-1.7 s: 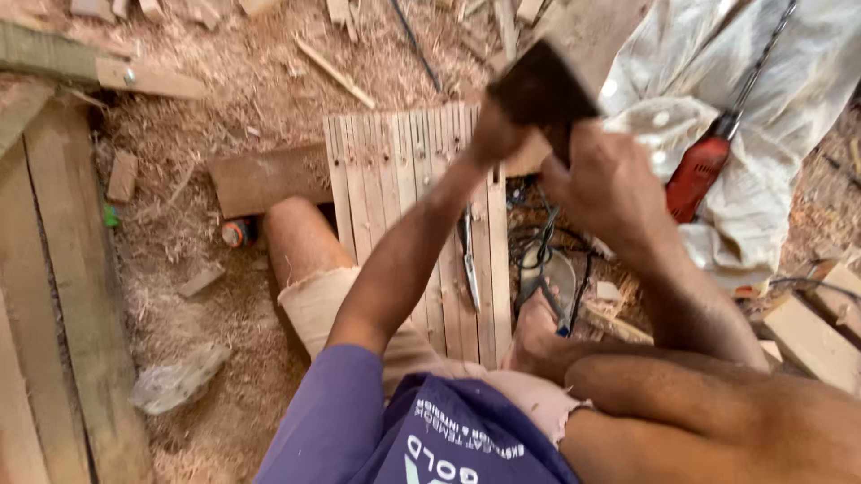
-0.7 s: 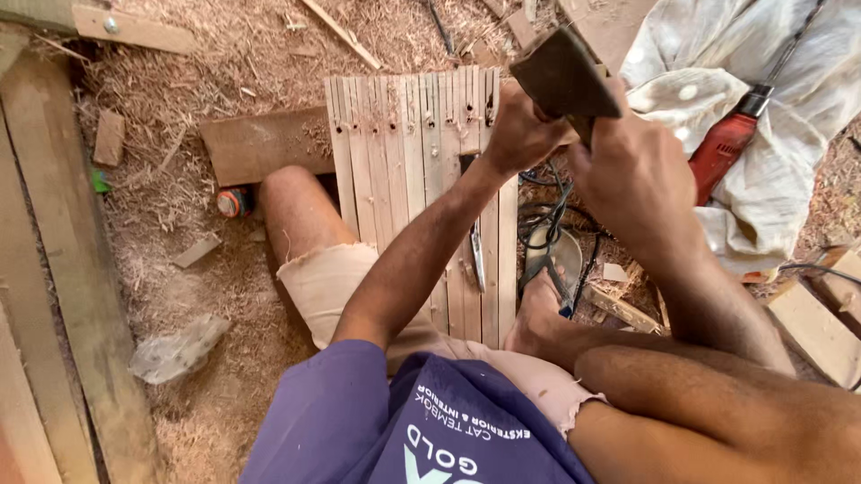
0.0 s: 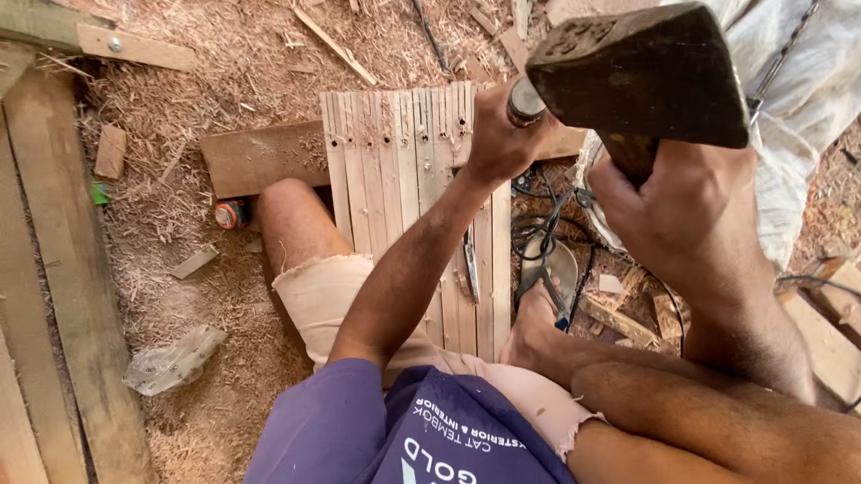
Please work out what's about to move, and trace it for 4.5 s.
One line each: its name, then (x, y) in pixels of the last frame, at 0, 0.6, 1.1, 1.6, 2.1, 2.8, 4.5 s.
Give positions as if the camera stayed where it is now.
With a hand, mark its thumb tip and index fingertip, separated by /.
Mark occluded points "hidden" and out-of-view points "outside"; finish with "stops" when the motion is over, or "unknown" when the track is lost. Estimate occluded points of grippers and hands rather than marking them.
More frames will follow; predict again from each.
dark-headed hammer with wooden handle: (636, 114) (555, 120) (638, 95) (554, 93) (663, 75) (624, 74) (634, 106)
wide chisel with metal-ringed handle: (523, 105) (527, 89) (530, 76) (522, 120) (525, 82) (520, 56) hidden
left hand: (556, 106)/(555, 98) (570, 123)/(574, 116) (559, 79)/(554, 79) (568, 97)/(564, 89) (558, 87)/(549, 91) (553, 57)/(548, 67) unknown
right hand: (613, 157)/(626, 115) (561, 158)/(588, 139) (611, 147)/(629, 119) (556, 148)/(579, 120) (621, 124)/(648, 85) (597, 127)/(619, 89) (600, 154)/(611, 160)

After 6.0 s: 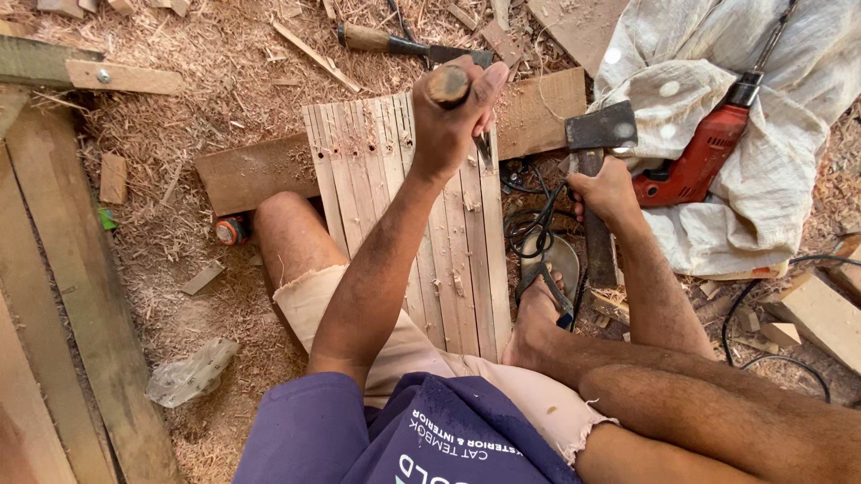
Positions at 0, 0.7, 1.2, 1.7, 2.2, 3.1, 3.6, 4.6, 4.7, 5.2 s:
dark-headed hammer with wooden handle: (595, 141) (562, 108) (536, 98) (504, 124) (630, 104) (640, 123) (587, 191) (596, 189) (596, 187) (657, 133)
narrow chisel with wooden handle: (456, 97) (481, 144) (505, 142) (506, 166) (506, 187) (499, 192) (500, 248) (438, 92) (437, 93) (479, 115)
left hand: (490, 79)/(490, 99) (518, 138)/(503, 108) (561, 136)/(559, 123) (530, 132)/(530, 126) (541, 183)/(528, 184) (537, 159)/(528, 177) (528, 239)/(509, 254) (476, 72)/(465, 101) (478, 73)/(469, 102) (518, 95)/(508, 120)
right hand: (573, 178)/(580, 181) (575, 166)/(589, 142) (551, 152)/(566, 139) (537, 157)/(554, 146) (597, 167)/(621, 136) (608, 179)/(629, 161) (570, 231)/(574, 234) (573, 233)/(577, 234) (573, 231)/(577, 232) (622, 182)/(632, 177)

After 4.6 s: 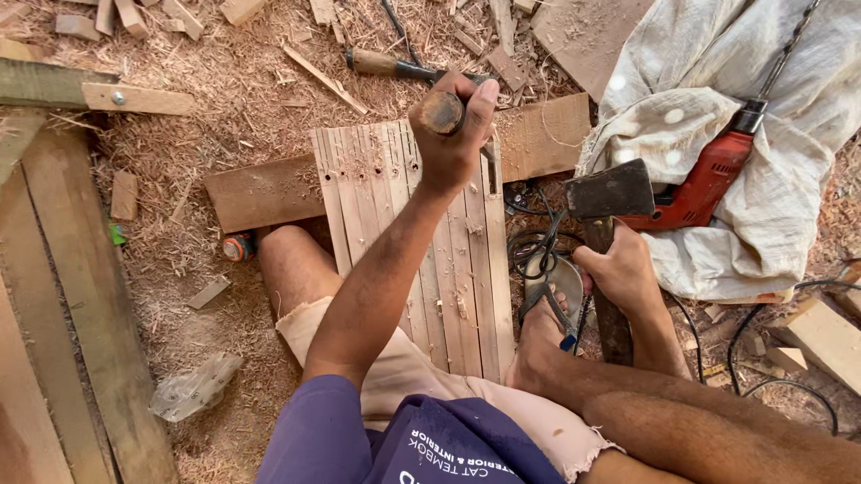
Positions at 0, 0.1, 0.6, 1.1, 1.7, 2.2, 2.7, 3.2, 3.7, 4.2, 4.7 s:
dark-headed hammer with wooden handle: (604, 208) (604, 207) (666, 156) (729, 115) (560, 86) (496, 11) (623, 86) (627, 144) (630, 187) (619, 201) (602, 194)
narrow chisel with wooden handle: (449, 120) (447, 121) (488, 141) (493, 122) (496, 135) (486, 65) (479, 46) (487, 46) (483, 79) (436, 120) (447, 75)
left hand: (486, 95)/(474, 123) (487, 95)/(478, 124) (527, 117)/(516, 141) (533, 105)/(517, 125) (534, 128)/(535, 113) (519, 31)/(512, 55) (516, 22)/(510, 52) (520, 48)/(513, 81) (519, 59)/(512, 80) (462, 84)/(463, 109) (481, 51)/(478, 75)
right hand: (581, 252)/(585, 252) (581, 250)/(585, 251) (631, 205)/(641, 199) (660, 174)/(678, 143) (553, 153)/(559, 110) (535, 59)/(540, 25) (536, 37)/(545, 7) unknown

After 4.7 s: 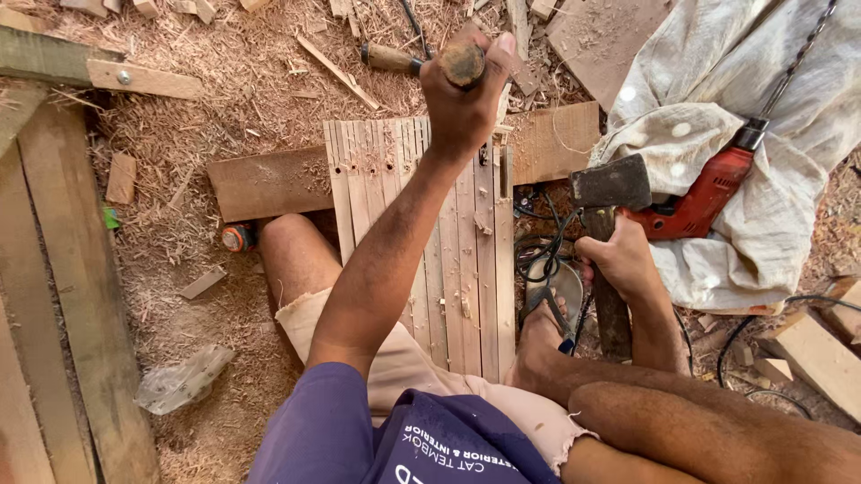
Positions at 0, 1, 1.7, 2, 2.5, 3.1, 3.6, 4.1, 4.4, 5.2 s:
dark-headed hammer with wooden handle: (604, 199) (549, 34) (778, 70) (534, 27) outside (614, 168) (590, 196) (588, 192) (629, 157) (659, 129)
narrow chisel with wooden handle: (465, 73) hidden (511, 40) (507, 101) (494, 34) (470, 38) (459, 96) (462, 98) (520, 146) (508, 186)
left hand: (501, 51)/(496, 75) (552, 37)/(543, 34) (541, 24)/(539, 41) (521, 4)/(514, 18) (526, 38)/(523, 60) outside/(497, 8) (485, 76)/(485, 101) (489, 71)/(491, 94) (542, 113)/(535, 134) (548, 143)/(527, 156)
right hand: (579, 244)/(586, 243) (584, 121)/(593, 101) outside (557, 119)/(562, 97) (565, 40)/(568, 2) (592, 218)/(601, 230) (572, 244)/(580, 250) (571, 245)/(581, 255) (607, 218)/(617, 216) (622, 189)/(646, 171)

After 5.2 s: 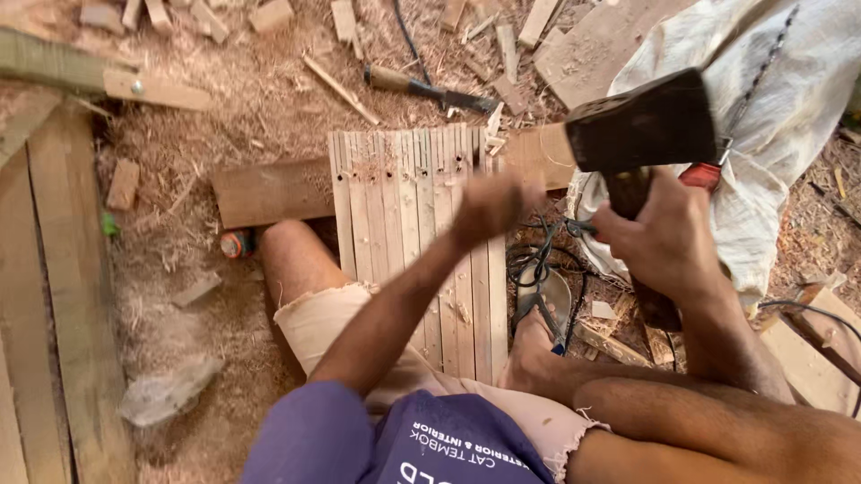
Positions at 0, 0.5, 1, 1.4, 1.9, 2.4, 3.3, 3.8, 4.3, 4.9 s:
dark-headed hammer with wooden handle: (632, 151) (519, 189) (614, 173) (605, 172) (609, 178) (701, 82) (520, 56) (516, 72) (685, 98) (650, 135)
narrow chisel with wooden handle: (498, 202) (473, 173) (489, 243) (447, 107) (463, 98) (440, 91) (494, 108) (495, 85) (497, 63) (498, 57)
left hand: (534, 162)/(515, 174) (541, 127)/(529, 143) (524, 261)/(507, 272) (486, 85)/(473, 116) (496, 80)/(489, 101) (477, 65)/(478, 89) (525, 82)/(523, 99) (537, 91)/(534, 96) (523, 46)/(521, 63) (524, 25)/(523, 52)
right hand: (601, 203)/(623, 188) (552, 224)/(568, 204) (593, 222)/(617, 200) (583, 218)/(603, 195) (587, 223)/(609, 207) (635, 136)/(650, 140) (552, 134)/(563, 101) (570, 126)/(574, 107) (598, 30)/(630, 27) (593, 13)/outside

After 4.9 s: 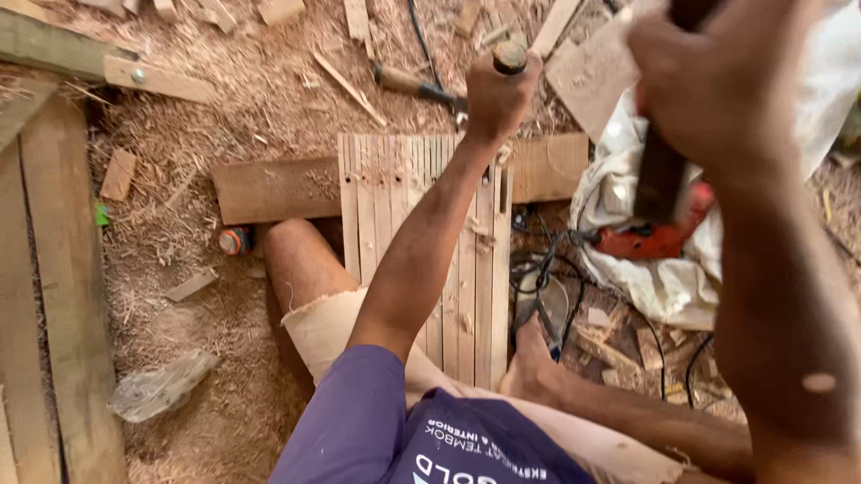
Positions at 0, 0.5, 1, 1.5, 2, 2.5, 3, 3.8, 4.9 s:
dark-headed hammer with wooden handle: (663, 161) (639, 14) (571, 62) (572, 116) (630, 82) (543, 57) (539, 36) (689, 69) (575, 153)
narrow chisel with wooden handle: (507, 65) (488, 55) (486, 108) (455, 104) (489, 106) (497, 105) (496, 69) (493, 64) hidden
left hand: (535, 34)/(532, 61) (517, 1)/(517, 25) (521, 16)/(523, 37) (496, 85)/(488, 113) (512, 77)/(509, 103) (536, 49)/(525, 74) (527, 27)/(522, 52) outside/(517, 37) unknown
right hand: (615, 39)/(629, 11) (598, 40)/(613, 10) (579, 134)/(589, 104) (553, 162)/(567, 169) (610, 145)/(629, 128) (562, 126)/(575, 94) (561, 75)/(570, 47) (650, 71)/(662, 86) (550, 193)/(560, 205)

